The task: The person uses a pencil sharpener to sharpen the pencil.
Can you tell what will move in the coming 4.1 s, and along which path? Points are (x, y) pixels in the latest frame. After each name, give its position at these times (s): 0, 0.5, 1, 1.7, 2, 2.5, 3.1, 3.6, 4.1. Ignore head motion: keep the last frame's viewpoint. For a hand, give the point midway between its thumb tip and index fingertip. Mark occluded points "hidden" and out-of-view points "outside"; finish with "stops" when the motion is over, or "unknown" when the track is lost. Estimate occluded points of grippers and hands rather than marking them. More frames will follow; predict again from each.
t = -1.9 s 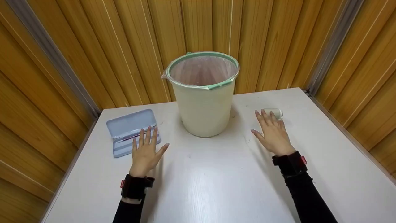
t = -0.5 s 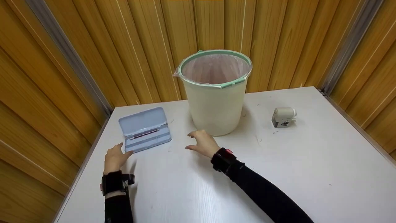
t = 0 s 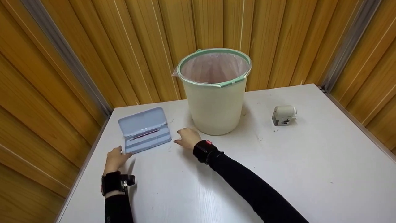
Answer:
light blue pencil case: (145, 130) (145, 130) (145, 130) (151, 136) (151, 138) (157, 140) (170, 144) (188, 146) (207, 147)
left hand: (129, 152) (131, 151) (130, 151) (132, 156) (133, 159) (138, 160) (150, 163) (167, 163) (190, 172)
right hand: (179, 139) (175, 140) (173, 143) (179, 144) (182, 145) (187, 147) (197, 151) (218, 159) (237, 164)

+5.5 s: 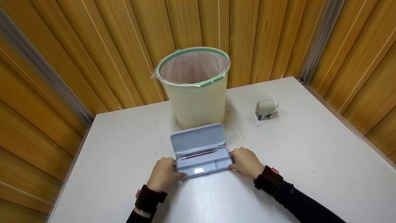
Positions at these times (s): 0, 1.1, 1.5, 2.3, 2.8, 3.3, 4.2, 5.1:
red pencil: (199, 155) (200, 157) (198, 157) (200, 149) (200, 149) (200, 151) (196, 152) (207, 148)
white hand-crank pencil sharpener: (266, 109) (266, 109) (266, 109) (266, 109) (266, 109) (265, 110) (263, 120) (251, 145)
left hand: (184, 175) (196, 157) (195, 157) (194, 152) (193, 152) (192, 153) (192, 153) (203, 152)
right hand: (232, 167) (234, 168) (234, 168) (242, 137) (265, 109) (268, 108) (265, 118) (253, 143)

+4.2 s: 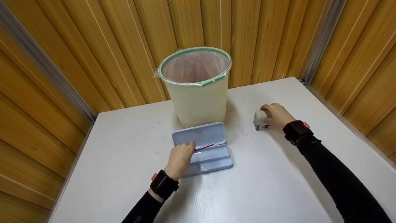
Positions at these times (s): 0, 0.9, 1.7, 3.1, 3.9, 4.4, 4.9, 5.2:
red pencil: (197, 150) (207, 147) (219, 144) (231, 144) (232, 143) (233, 143) hidden hidden
white hand-crank pencil sharpener: (264, 120) (251, 144) stops
left hand: (192, 151) (204, 150) (218, 147) (233, 146) (233, 145) (236, 148) (249, 144) (252, 144)
right hand: (266, 118) (254, 142) stops

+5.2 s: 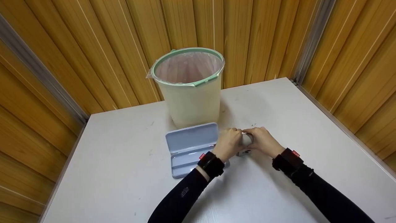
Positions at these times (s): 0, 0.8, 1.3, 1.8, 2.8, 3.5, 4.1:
right hand: (246, 143) (255, 142) (258, 147) (258, 149) (265, 152) (265, 146) (264, 140)

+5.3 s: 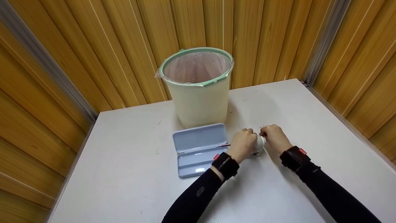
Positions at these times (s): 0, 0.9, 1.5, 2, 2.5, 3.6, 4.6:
right hand: (265, 138) (267, 147) (267, 146) (269, 156) (271, 159) (274, 148) (272, 136)

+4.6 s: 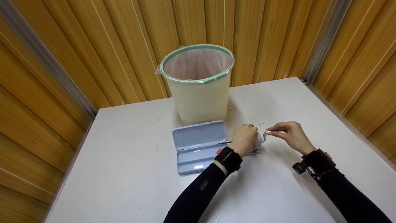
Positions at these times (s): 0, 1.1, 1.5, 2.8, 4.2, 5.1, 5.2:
right hand: (271, 134) (266, 127) (263, 129) (269, 148) (275, 149) (272, 134) (273, 133)

